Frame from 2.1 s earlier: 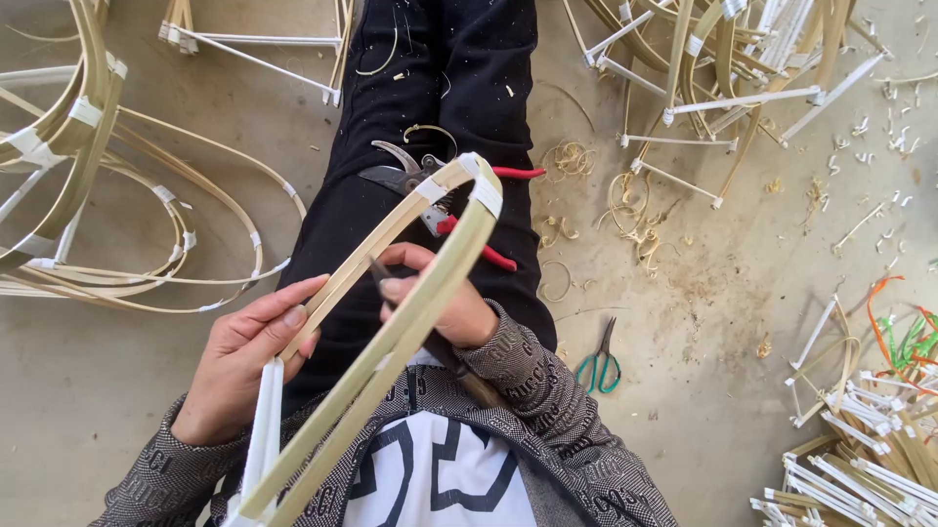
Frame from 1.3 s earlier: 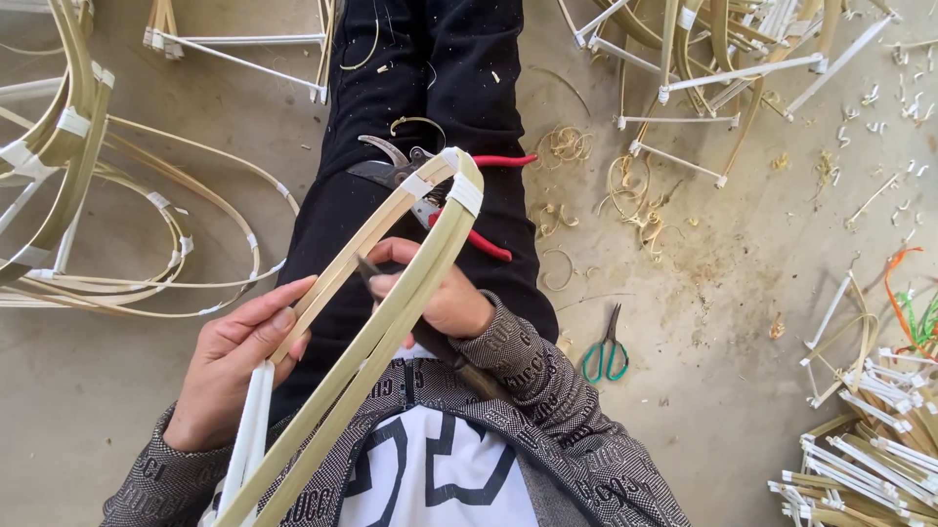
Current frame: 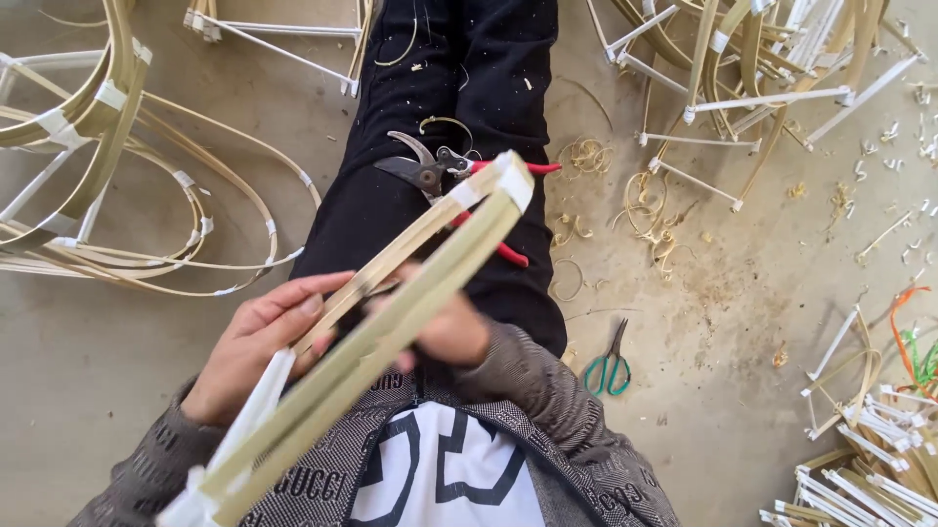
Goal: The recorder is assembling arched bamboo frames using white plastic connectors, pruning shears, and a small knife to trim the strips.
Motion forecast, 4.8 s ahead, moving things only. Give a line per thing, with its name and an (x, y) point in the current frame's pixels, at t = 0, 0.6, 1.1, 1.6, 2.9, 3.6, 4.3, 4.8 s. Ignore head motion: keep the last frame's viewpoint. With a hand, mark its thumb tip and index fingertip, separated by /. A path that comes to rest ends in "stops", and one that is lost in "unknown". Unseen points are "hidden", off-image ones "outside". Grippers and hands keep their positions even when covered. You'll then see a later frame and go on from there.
wooden-handled knife: (410, 334) (404, 333) (428, 308) (439, 325) (399, 364) (397, 362) (438, 328) (467, 310)
arched bamboo frame: (359, 329) (390, 331) (385, 335) (377, 338) (462, 305) (433, 303) (377, 318) (383, 257)
left hand: (313, 303)/(348, 282) (312, 301)/(345, 284) (311, 301)/(343, 286) (307, 306)/(339, 293) (327, 257)/(354, 242) (339, 268)/(365, 255) (308, 288)/(336, 280) (275, 301)/(348, 294)
right hand: (373, 305)/(366, 286) (371, 314)/(351, 296) (385, 306)/(371, 285) (403, 284)/(396, 260) (358, 330)/(352, 288) (361, 336)/(355, 278) (423, 285)/(410, 245) (522, 186)/(519, 152)

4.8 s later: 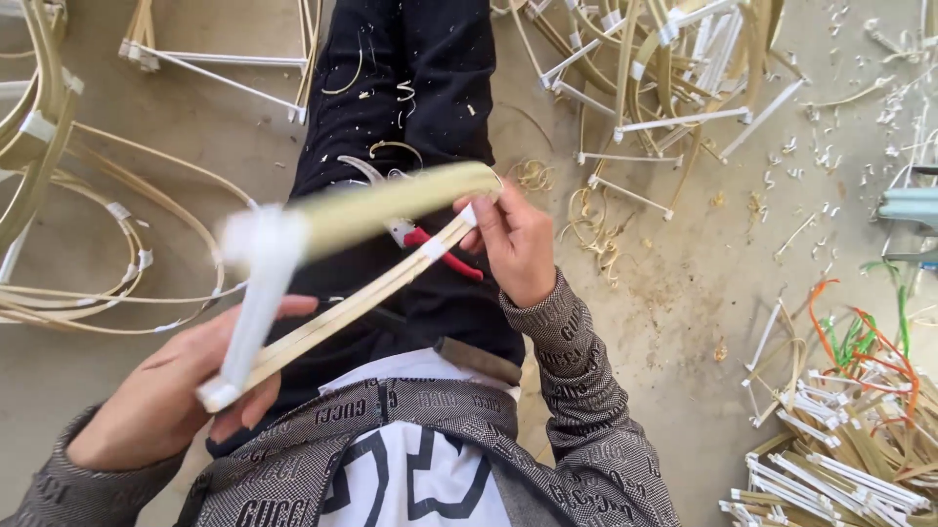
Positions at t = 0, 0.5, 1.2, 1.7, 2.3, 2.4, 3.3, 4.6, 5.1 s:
red-handled pruning shears: (410, 217) (410, 217) (418, 225) (421, 216) (477, 229) (556, 241) (440, 260) (470, 186) (449, 183)
arched bamboo frame: (344, 271) (398, 103) hidden hidden hidden hidden hidden hidden hidden
arched bamboo frame: (223, 29) (223, 29) (235, 4) (261, 122) (314, 372) (326, 380) (328, 389) (271, 365) (322, 341)
left hand: (235, 318)/(310, 309) (207, 192)/(239, 198) (291, 103)/(313, 87) unknown
right hand: (476, 199)/(471, 168) (534, 186)/(508, 176) (420, 277)/(434, 195) (442, 260)/(451, 195) (475, 248)/(494, 205) (509, 240)/(534, 198) (452, 288)/(446, 218) (446, 220)/(454, 206) (389, 223)/(396, 196)

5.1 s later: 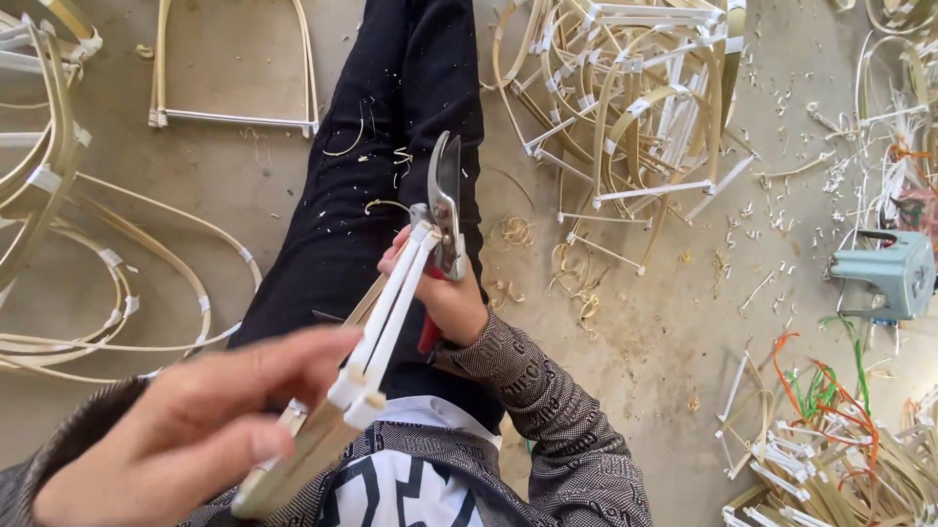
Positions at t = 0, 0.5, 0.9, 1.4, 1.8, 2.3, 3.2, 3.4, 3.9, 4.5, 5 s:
red-handled pruning shears: (444, 234) (434, 268) (419, 289) (389, 279) (394, 288) (394, 288) (394, 288) (394, 288) (394, 288) (394, 288) (404, 262)
arched bamboo frame: (344, 366) (323, 416) (349, 426) (223, 290) (364, 248) (569, 127) (646, 269) stops
arched bamboo frame: (234, 56) (234, 56) (234, 56) (234, 56) (234, 56) (234, 56) (279, 254) (323, 329) (347, 215) (311, 285) (292, 419)
left hand: (295, 407)/(338, 313) (371, 292)/(381, 265) (358, 289)/(369, 263) (222, 194)/(224, 190) (252, 173)/(230, 147) (226, 119)/(237, 101) (300, 250)/(322, 222) (331, 293)/(393, 257) (235, 245)/(262, 221) (278, 157)/(281, 112) (351, 306)/(371, 269)
right hand: (388, 269)/(395, 245) (417, 298)/(432, 251) (447, 288)/(440, 249) (392, 330)/(391, 249) (411, 350)/(406, 326) (554, 257)/(559, 226) (419, 242)/(439, 162) (418, 216)/(412, 164) (452, 202)/(442, 184) (341, 423)/(348, 363) (427, 296)/(416, 232)

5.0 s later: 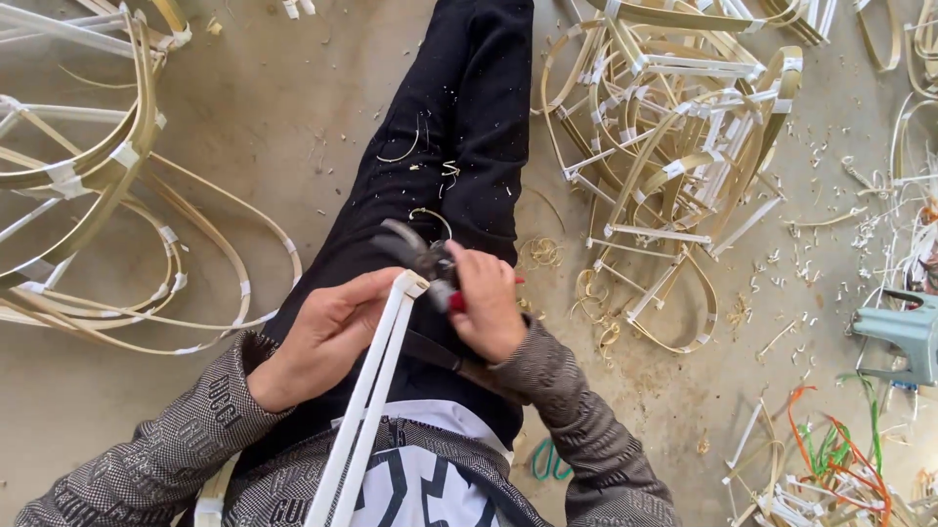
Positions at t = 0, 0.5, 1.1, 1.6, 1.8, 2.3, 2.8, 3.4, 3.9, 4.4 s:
red-handled pruning shears: (437, 271) (452, 305) (496, 279) (539, 293) (607, 293) (426, 283) (416, 274) stops
arched bamboo frame: (337, 410) (350, 411) (421, 370) (379, 419) (367, 426) (289, 255) (592, 112) hidden hidden hidden
arched bamboo frame: hidden hidden hidden hidden hidden (15, 140) (15, 140) (243, 161) (413, 178) (426, 285)
left hand: (388, 307)/(410, 274) (380, 286)/(402, 256) (337, 425)/(389, 353) (421, 301)/(440, 274) (404, 302)/(424, 273) (239, 171)/(254, 138) (245, 163)/(222, 122) unknown
right hand: (454, 306)/(452, 243) (460, 324)/(463, 270) (453, 301)/(458, 259) (516, 294)/(549, 243) (548, 288)/(586, 241) (416, 334)/(432, 246) (610, 247)/(610, 228) (501, 259)/(492, 226) (476, 237)/(469, 202) (440, 268)/(436, 236)

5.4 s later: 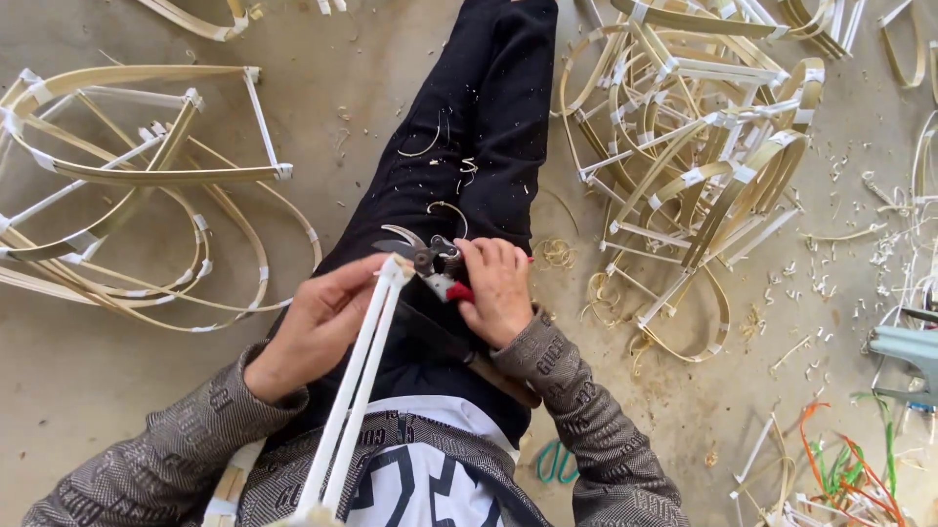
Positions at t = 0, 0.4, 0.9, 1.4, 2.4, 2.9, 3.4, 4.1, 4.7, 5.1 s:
red-handled pruning shears: (443, 266) (647, 281) (519, 277) (483, 275) (449, 257) (439, 256) (439, 256) (455, 243) (484, 275) (516, 283)
arched bamboo frame: (315, 410) (336, 418) (376, 244) (365, 406) (268, 307) (513, 177) (620, 190) (796, 210) stops
arched bamboo frame: (154, 124) (154, 124) (154, 124) (154, 124) (154, 124) (154, 124) (164, 132) (171, 336) (343, 410) (394, 263)
left hand: (379, 292)/(401, 261) (398, 303)/(418, 276) (283, 179)/(293, 111) (437, 304)/(451, 267) (325, 196)/(340, 178) (271, 177)/(273, 140) (232, 163)/(233, 153) (330, 212)/(356, 193) (387, 282)/(406, 255) (296, 192)/(296, 136)
right hand: (466, 299)/(463, 238) (561, 277)/(573, 250) (474, 324)/(473, 270) (441, 324)/(443, 275) (440, 305)/(465, 221) (541, 288)/(535, 268) (548, 267)/(537, 236) (474, 274)/(487, 226) (494, 298)/(497, 254) (484, 353)/(474, 280)

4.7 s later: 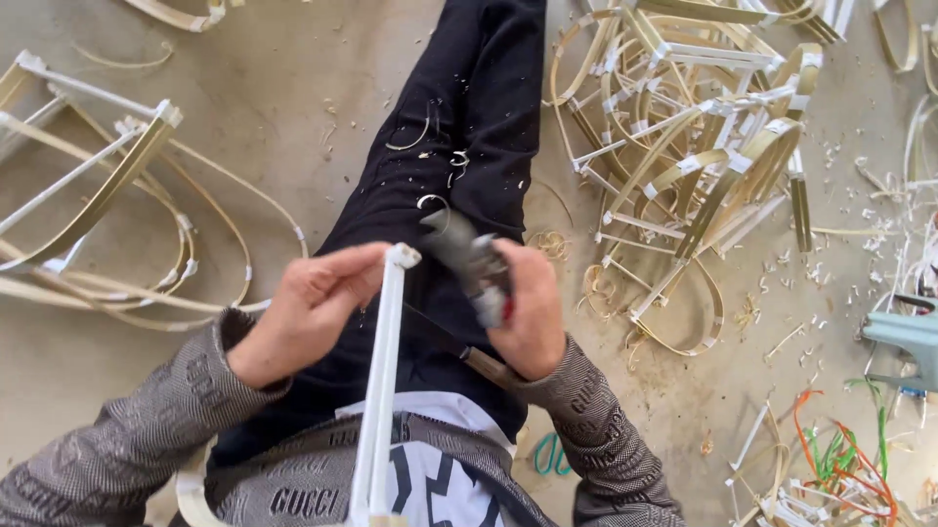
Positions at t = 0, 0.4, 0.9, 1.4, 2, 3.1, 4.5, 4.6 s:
red-handled pruning shears: (476, 266) (509, 275) (463, 265) (592, 309) (445, 319) (429, 253) (443, 240) (465, 230)
arched bamboo frame: (330, 410) (385, 258) (396, 405) (376, 410) (352, 419) (294, 284) hidden hidden
arched bamboo frame: (81, 168) (81, 168) (81, 168) (81, 168) (81, 168) (81, 168) (75, 189) (74, 191)
left hand: (377, 274)/(395, 246) (276, 182)/(275, 123) (433, 313)/(456, 276) (402, 300)/(423, 275) (392, 318)/(421, 292) (255, 180)/(272, 131) unknown
right hand: (486, 289)/(489, 244) (477, 346)/(466, 272) (423, 322)/(426, 269) (512, 307)/(560, 255) (463, 346)/(454, 276) (437, 319)/(455, 237) (459, 273)/(467, 215) (466, 266)/(479, 216)

